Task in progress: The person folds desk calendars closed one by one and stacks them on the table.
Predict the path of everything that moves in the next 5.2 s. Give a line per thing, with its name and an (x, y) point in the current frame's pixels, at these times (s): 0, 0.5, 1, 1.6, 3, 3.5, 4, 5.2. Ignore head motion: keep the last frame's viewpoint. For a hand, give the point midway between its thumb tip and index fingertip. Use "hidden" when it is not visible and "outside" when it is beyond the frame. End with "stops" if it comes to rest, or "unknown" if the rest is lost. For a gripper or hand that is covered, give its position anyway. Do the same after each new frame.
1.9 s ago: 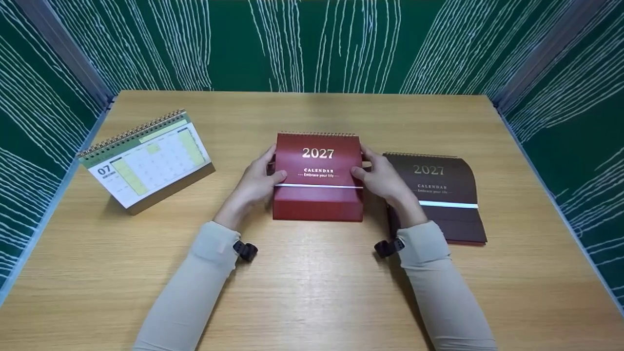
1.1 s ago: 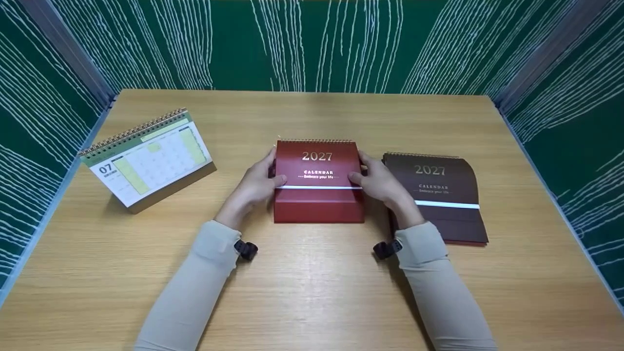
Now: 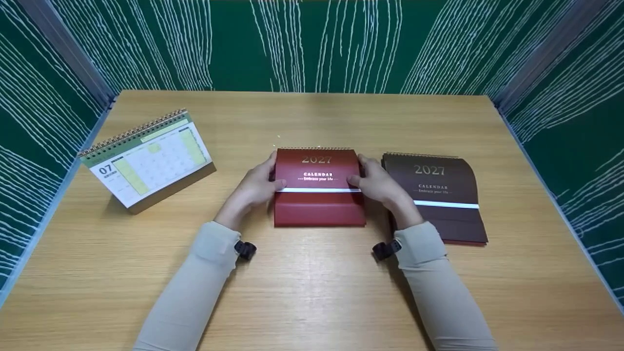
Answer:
left hand: (293, 163) (294, 163) (289, 155) (293, 139) (316, 164) (317, 168) unknown
right hand: (366, 163) (367, 162) (374, 151) (370, 134) (338, 165) unknown

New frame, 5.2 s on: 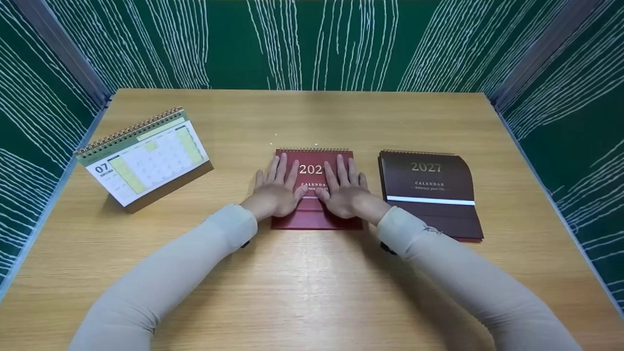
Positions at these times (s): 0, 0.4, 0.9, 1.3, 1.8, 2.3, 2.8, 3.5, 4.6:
left hand: (315, 170) (315, 170) (313, 171) (309, 170) (296, 157) (283, 162) (287, 172) stops
right hand: (333, 171) (333, 172) (337, 173) (346, 171) (362, 155) (372, 160) (370, 167) (365, 165) (365, 164)

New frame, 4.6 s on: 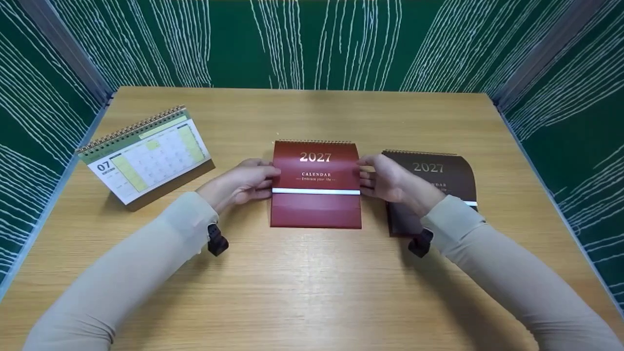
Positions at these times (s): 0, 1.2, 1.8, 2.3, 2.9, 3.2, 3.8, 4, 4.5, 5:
red 2027 desk calendar: (316, 183) (325, 167) (363, 163) (398, 166) (428, 172) (435, 176) (434, 190) stops
left hand: (291, 168) (297, 147) (331, 142) (364, 145) (394, 152) (402, 157) (401, 170) stops
right hand: (368, 163) (380, 143) (418, 136) (452, 136) (480, 144) (487, 148) (483, 162) (481, 164) stops

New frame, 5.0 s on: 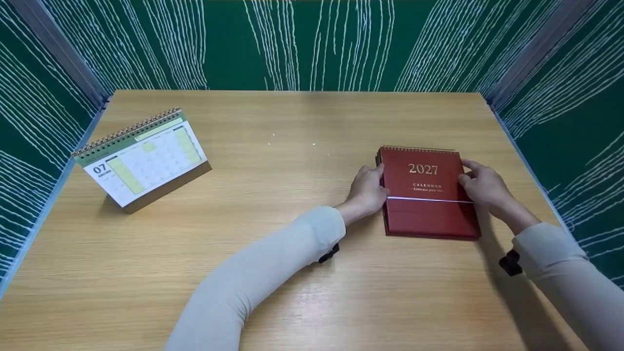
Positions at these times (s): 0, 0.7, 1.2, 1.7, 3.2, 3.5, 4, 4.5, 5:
left hand: (396, 173) (381, 167) (337, 158) (291, 145) (135, 157) (108, 160) (105, 164) (120, 165) (124, 166)
right hand: (473, 164) (468, 154) (444, 147) (414, 134) (299, 116) (270, 112) (222, 117) (198, 119) (196, 118)

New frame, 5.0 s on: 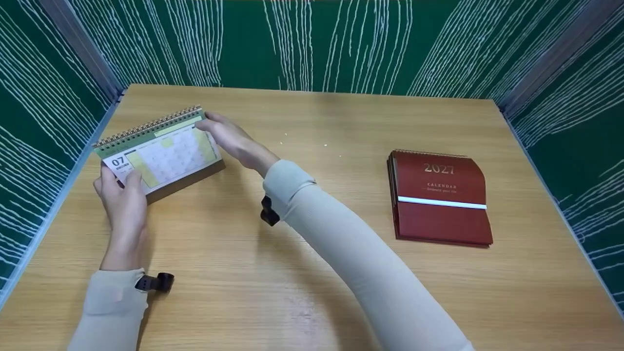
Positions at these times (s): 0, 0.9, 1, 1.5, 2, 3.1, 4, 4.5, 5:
left hand: (140, 159) (140, 159) (141, 160) (138, 156) (133, 154) (126, 158) (118, 161) (116, 160) (120, 162)
right hand: (213, 115) (212, 113) (210, 114) (209, 102) (208, 94) (214, 94) (219, 106) (220, 112) (224, 112)

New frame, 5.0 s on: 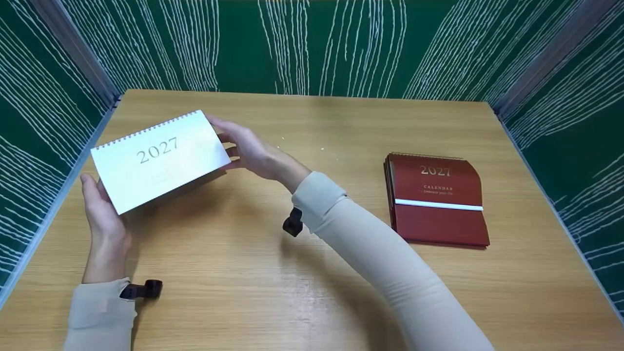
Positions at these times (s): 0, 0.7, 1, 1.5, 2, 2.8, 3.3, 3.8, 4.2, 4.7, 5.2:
white 2027 desk calendar with green pages: (161, 162) (163, 163) (162, 162) (162, 162) (163, 162) (167, 164) (184, 158) (223, 147) (261, 146) (305, 152) (324, 156)
left hand: (117, 167) (118, 164) (128, 163) (128, 164) (126, 165) (131, 166) (146, 157) (186, 137) (226, 130) (270, 132) (292, 136)
right hand: (220, 116) (226, 125) (227, 130) (229, 136) (221, 126) (225, 129) (245, 126) (284, 121) (322, 123) (363, 133) (383, 139)

